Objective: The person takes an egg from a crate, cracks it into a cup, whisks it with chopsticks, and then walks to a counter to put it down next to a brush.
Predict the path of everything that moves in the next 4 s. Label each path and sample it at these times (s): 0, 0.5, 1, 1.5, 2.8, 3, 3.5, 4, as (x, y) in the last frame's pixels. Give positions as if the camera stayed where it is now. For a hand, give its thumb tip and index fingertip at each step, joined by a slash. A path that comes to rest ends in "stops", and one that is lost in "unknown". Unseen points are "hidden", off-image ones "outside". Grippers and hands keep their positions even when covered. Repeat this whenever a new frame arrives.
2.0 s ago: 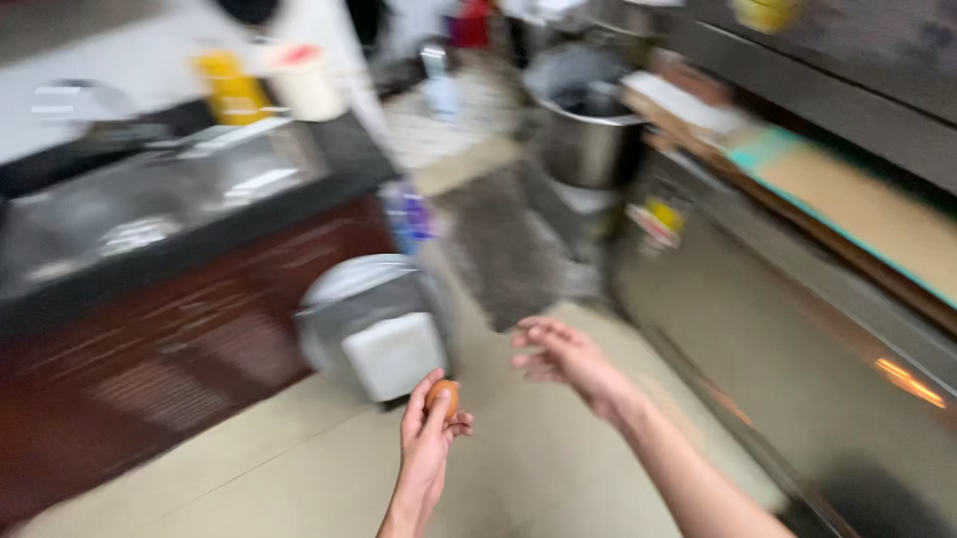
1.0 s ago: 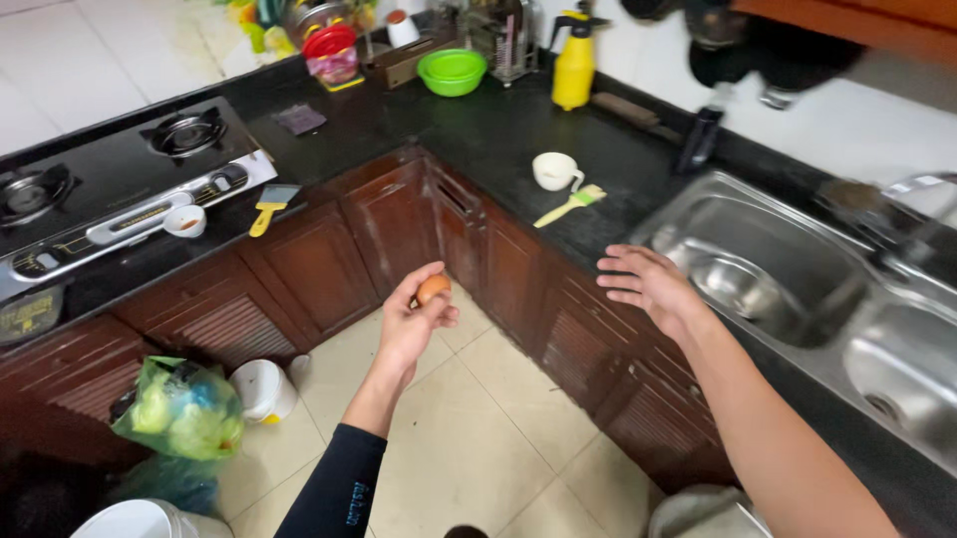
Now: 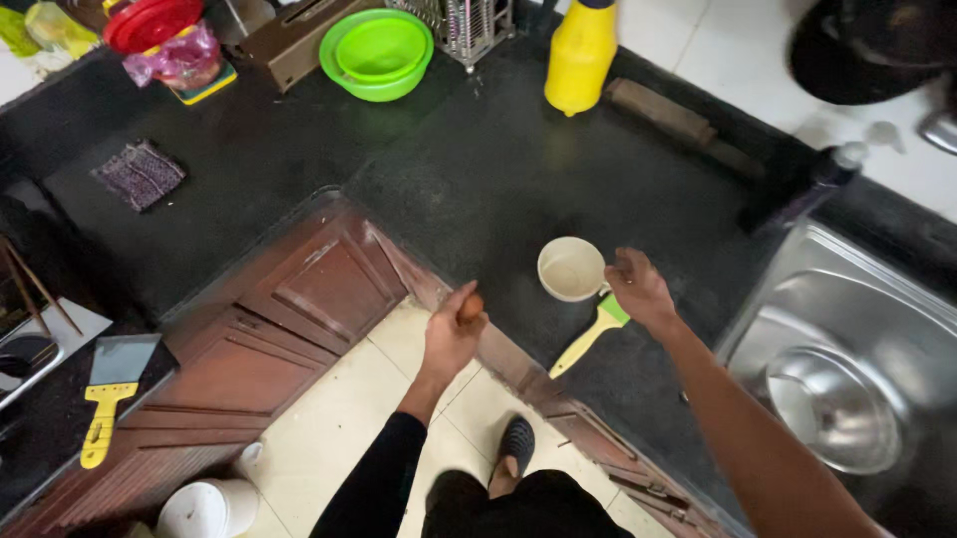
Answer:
brown egg / eggshell: (471, 308) (493, 285) (514, 263) (535, 241) (569, 238) (570, 239) (566, 238) (563, 225)
left hand: (483, 315)/(473, 282) (498, 303)/(503, 275) (495, 299)/(500, 273) (526, 220)/(543, 231) (572, 247)/(563, 238) (566, 249)/(558, 242) (548, 252)/(553, 233) (542, 243)/(557, 217)
right hand: (609, 269)/(622, 250) (580, 276)/(590, 258) (597, 246)/(616, 230) (558, 236)/(549, 220) (575, 244)/(571, 225) (571, 244)/(569, 230) (576, 248)/(566, 230) (586, 245)/(572, 222)

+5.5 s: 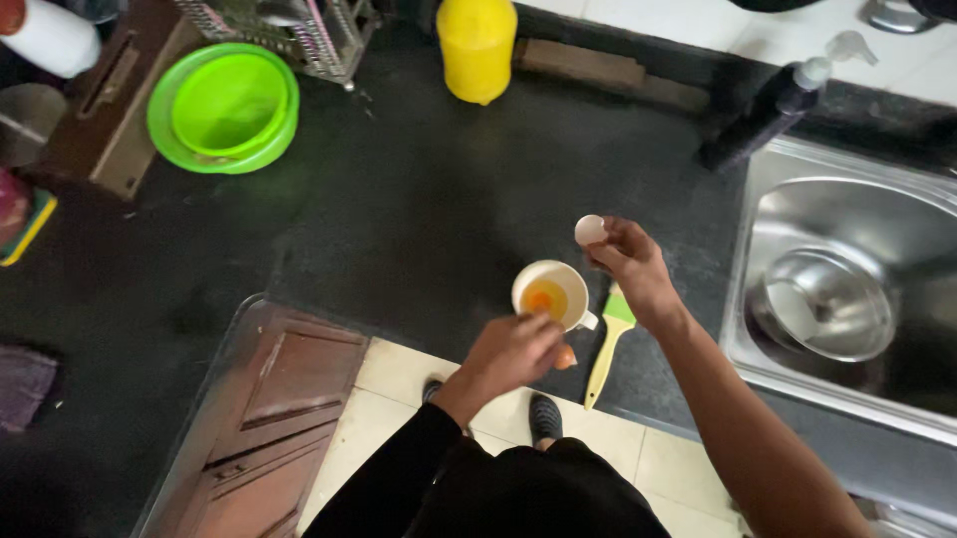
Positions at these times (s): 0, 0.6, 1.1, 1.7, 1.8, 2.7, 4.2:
brown egg / eggshell: (592, 232) (578, 253) (416, 244) (301, 181) (305, 174) (265, 158) (167, 240)
small bright green basket: (229, 103) (229, 103) (229, 103) (229, 103) (224, 104) (268, 155) (62, 289)
large light green colander: (223, 114) (223, 114) (223, 114) (223, 114) (222, 113) (263, 166) (185, 194)
left hand: (556, 342)/(555, 330) (560, 371)/(559, 360) (417, 265)/(386, 226) (242, 159)/(216, 138) (249, 161)/(225, 140) (238, 200)/(245, 194) (73, 309)/outside
right hand: (594, 243)/(596, 221) (585, 266)/(579, 237) (430, 269)/(418, 235) (315, 203)/(321, 181) (321, 193)/(325, 174) (279, 169)/(299, 160) (223, 269)/(245, 254)

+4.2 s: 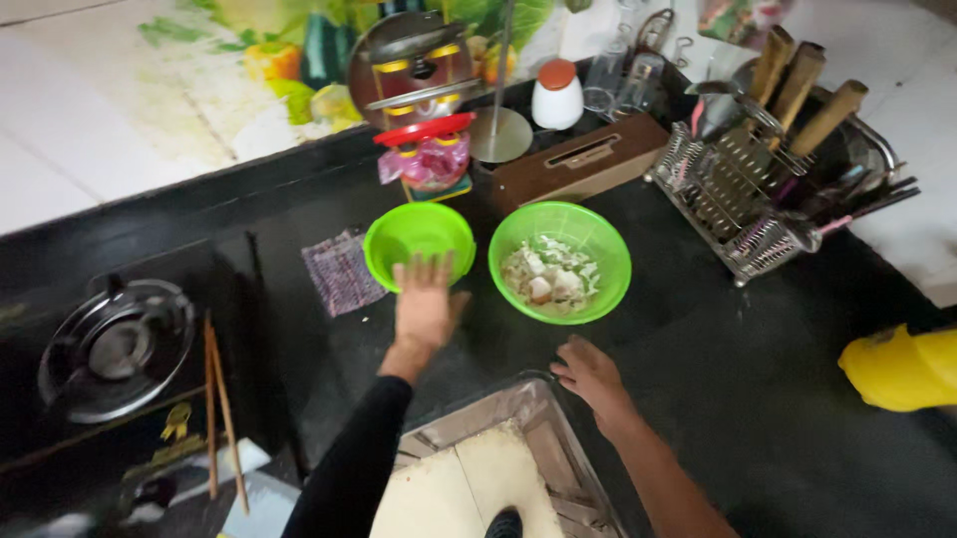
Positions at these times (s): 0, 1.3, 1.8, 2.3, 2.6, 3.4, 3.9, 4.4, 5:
pair of wooden chopsticks: (220, 411) (216, 420) (315, 410) outside outside outside outside outside outside
left hand: (467, 295)/(448, 248) (210, 503)/(235, 501) outside outside outside outside outside outside outside
right hand: (566, 350)/(572, 341) (218, 474)/(223, 468) (275, 461)/(273, 454) outside outside outside outside outside outside

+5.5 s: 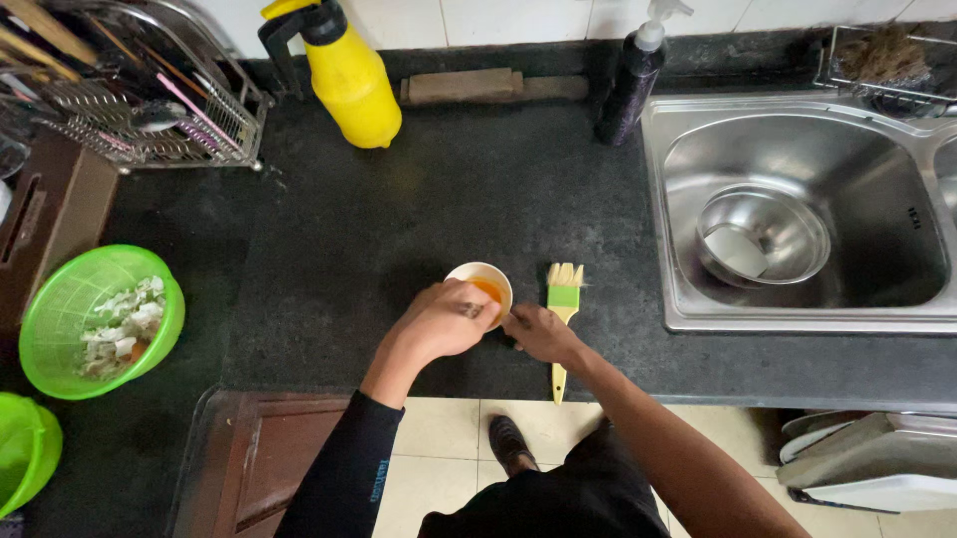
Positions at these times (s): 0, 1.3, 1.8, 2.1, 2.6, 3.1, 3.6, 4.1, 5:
pair of wooden chopsticks: (471, 309) (473, 305) (465, 291) (467, 286) (469, 302) (471, 304) (466, 295) stops

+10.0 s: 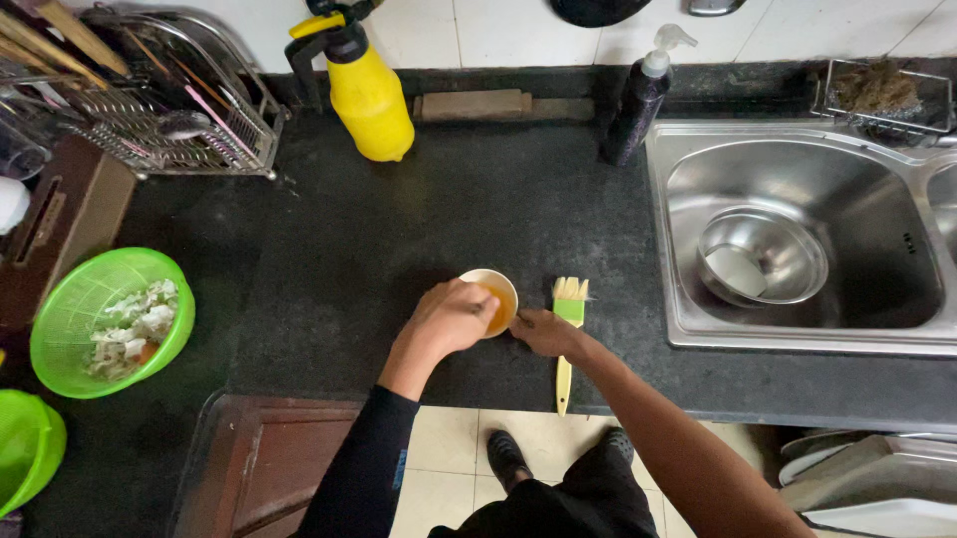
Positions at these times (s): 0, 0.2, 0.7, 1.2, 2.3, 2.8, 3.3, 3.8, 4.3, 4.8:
left hand: (504, 295)/(500, 303) (500, 292)/(493, 304) (501, 294)/(493, 310) (500, 292)/(491, 303) (497, 294)/(494, 304) (499, 295)/(491, 310) (499, 301)/(492, 316) (490, 297)/(487, 302) (509, 299)/(502, 307) (511, 305)/(503, 324)

